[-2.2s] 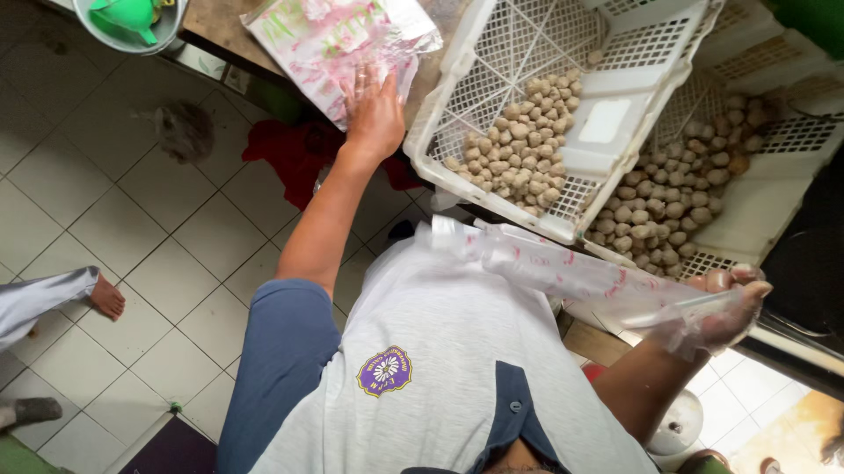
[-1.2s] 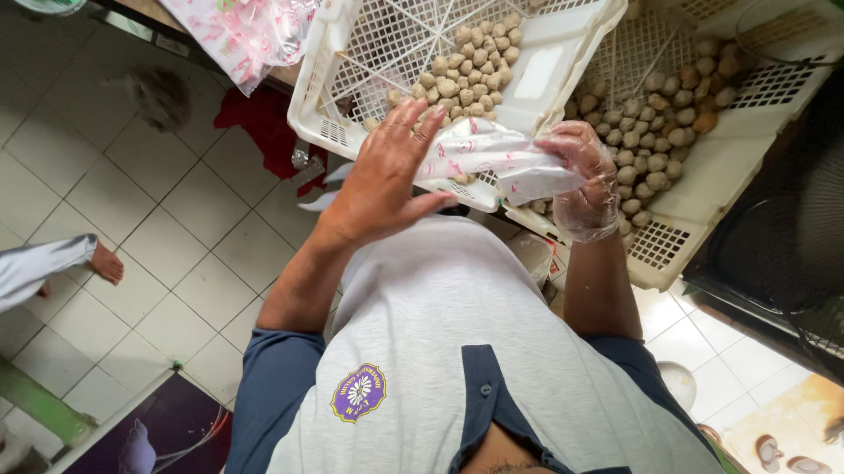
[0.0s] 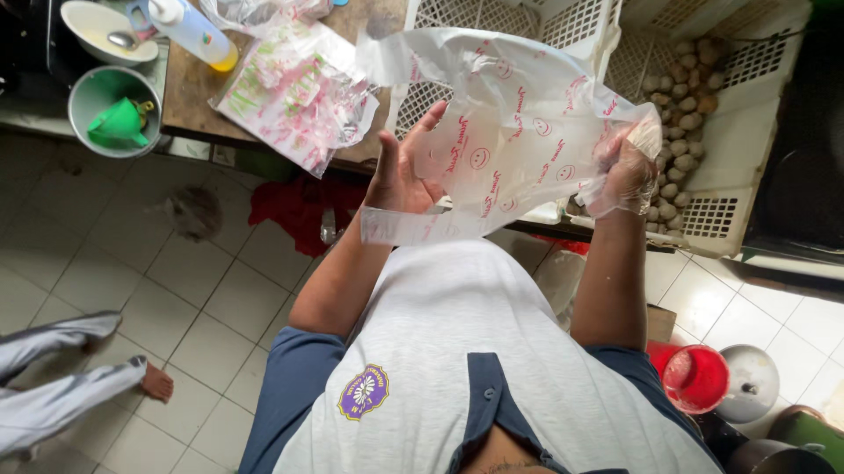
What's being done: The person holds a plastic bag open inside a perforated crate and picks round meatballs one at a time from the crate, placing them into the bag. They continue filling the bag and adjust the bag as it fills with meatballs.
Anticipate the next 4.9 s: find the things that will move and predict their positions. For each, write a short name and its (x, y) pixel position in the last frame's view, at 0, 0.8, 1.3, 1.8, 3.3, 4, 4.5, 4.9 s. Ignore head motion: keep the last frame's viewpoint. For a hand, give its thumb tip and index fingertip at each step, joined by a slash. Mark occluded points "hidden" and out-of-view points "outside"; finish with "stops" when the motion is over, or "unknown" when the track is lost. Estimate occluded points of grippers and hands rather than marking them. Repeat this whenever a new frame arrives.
clear plastic bag with red print: (508, 138) (479, 127) (449, 102) (424, 124) (507, 110) (415, 122) (437, 141) (464, 126)
left hand: (381, 137)/(444, 112) (450, 134)/(454, 133) (471, 130)/(462, 145) (459, 137)/(453, 154) (449, 123)/(479, 79) (415, 124)/(415, 103) (501, 187)/(506, 179) (431, 142)/(435, 109)
right hand: (623, 130)/(614, 137) (503, 108)/(552, 69) (471, 152)/(463, 124) (462, 151)/(456, 138) (567, 55)/(560, 59) (433, 125)/(433, 128) (425, 154)/(410, 131) (452, 149)/(448, 117)

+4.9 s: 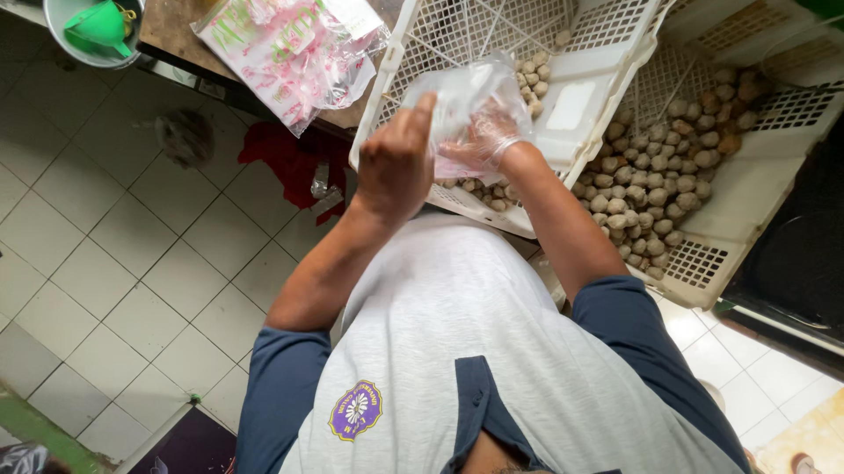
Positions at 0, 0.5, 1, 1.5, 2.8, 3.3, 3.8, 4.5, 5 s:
clear plastic bag with red print: (462, 116) (454, 92) (457, 115) (463, 115) (464, 123) (455, 122) (450, 122) (452, 115) (451, 109)
left hand: (418, 129)/(428, 94) (414, 108)/(425, 49) (418, 109)/(433, 67) (418, 115)/(438, 72) (413, 134)/(437, 100) (400, 136)/(419, 106) (396, 133)/(416, 106) (405, 122)/(422, 112) (404, 110)/(419, 100)
right hand: (448, 135)/(451, 100) (434, 159)/(431, 138) (511, 62)/(503, 61) (508, 133)/(514, 103) (522, 144)/(524, 137) (594, 236)/(591, 205) (650, 192)/(666, 180) (513, 309)/(531, 303) (502, 306)/(520, 303)

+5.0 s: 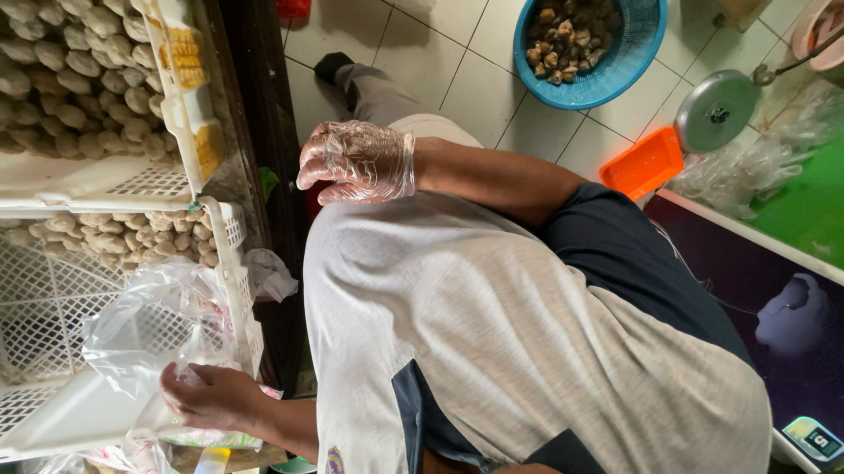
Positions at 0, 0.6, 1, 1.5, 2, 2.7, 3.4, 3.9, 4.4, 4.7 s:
clear plastic bag with red print: (165, 329) (166, 336) (163, 346) (166, 346) (167, 346) (172, 341) (173, 339) (168, 340) (154, 361) (153, 398)
left hand: (193, 372)/(174, 367) (186, 375)/(159, 384) (191, 383)/(168, 395) (198, 379)/(176, 394) (205, 377)/(180, 392) (215, 378)/(193, 389) (209, 377)/(190, 387) (203, 376)/(186, 389) (192, 383)/(162, 404) (161, 428)/(144, 440)
right hand: (324, 204)/(308, 187) (270, 178)/(251, 164) (56, 36)/(43, 34) (91, 67)/(76, 62) (93, 28)/(98, 16) (141, 78)/(122, 93) unknown

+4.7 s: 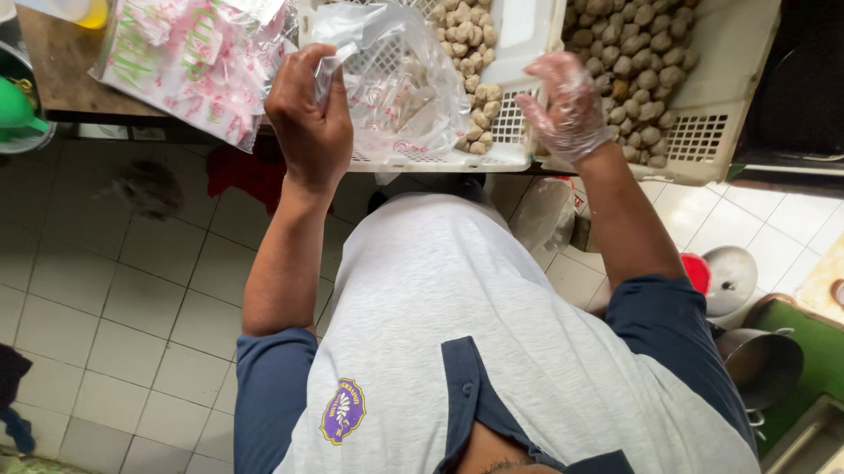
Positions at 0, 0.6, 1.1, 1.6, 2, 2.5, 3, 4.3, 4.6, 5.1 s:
clear plastic bag with red print: (389, 82) (402, 81) (399, 74) (402, 75) (396, 80) (405, 85) (403, 79) (405, 85) (405, 88) (403, 80)
left hand: (334, 68)/(333, 53) (368, 103)/(342, 44) (354, 101)/(324, 62) (361, 108)/(345, 46) (360, 104)/(346, 40) (362, 109)/(348, 47) (359, 102)/(353, 56) (362, 94)/(353, 53) (367, 91)/(358, 50) (358, 99)/(353, 53)
right hand: (520, 94)/(531, 69) (463, 53)/(449, 1) (459, 112)/(411, 61) (485, 42)/(465, 36) (430, 95)/(430, 99) (487, 68)/(471, 49) (485, 46)/(485, 32) (467, 52)/(468, 43) (454, 25)/(445, 27) (485, 62)/(483, 58)

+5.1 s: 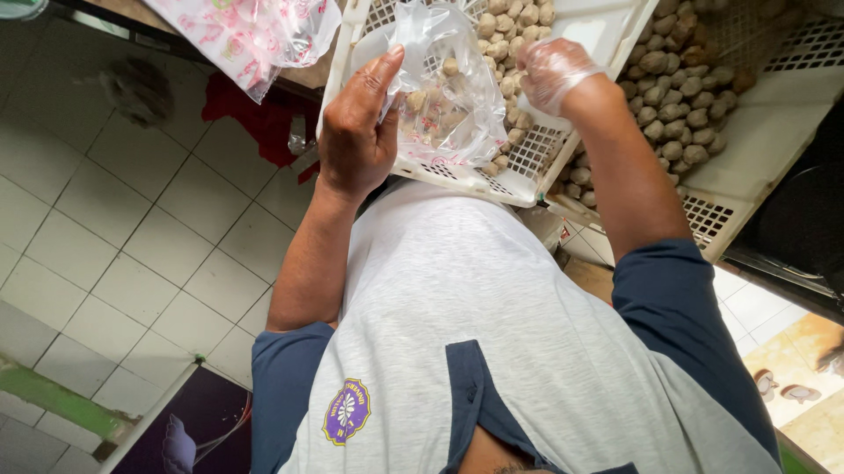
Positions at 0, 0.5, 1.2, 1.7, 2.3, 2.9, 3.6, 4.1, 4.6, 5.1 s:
right hand: (526, 84)/(524, 79) (504, 68)/(486, 55) (491, 28)/(491, 18) (514, 34)/(521, 24) (499, 16)/outside (501, 12)/(500, 12) (524, 31)/(523, 21) (524, 75)/(522, 70) (519, 73)/(524, 64) (520, 129)/(525, 124)

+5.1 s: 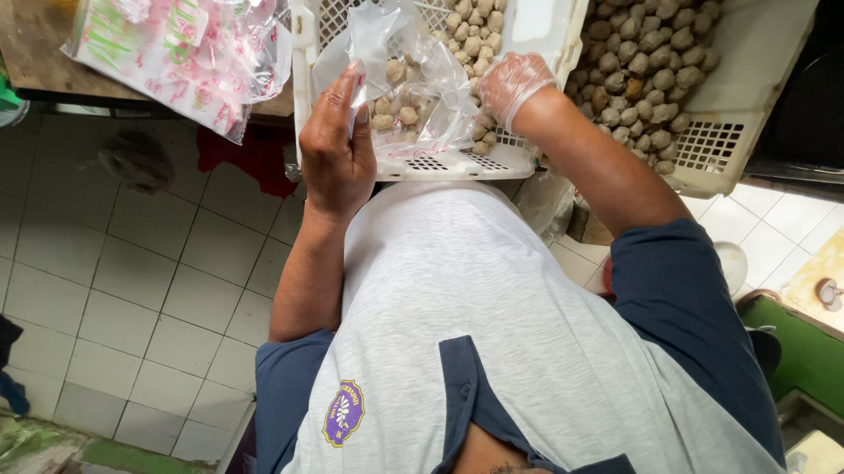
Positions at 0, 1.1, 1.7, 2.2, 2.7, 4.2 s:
clear plastic bag with red print: (409, 86) (409, 84) hidden hidden (340, 91) (352, 87)
right hand: (500, 100)/(504, 94) (482, 70)/(479, 63) (442, 131)/(430, 128) (392, 142)/(390, 137) (457, 65)/(444, 26) (490, 22)/outside

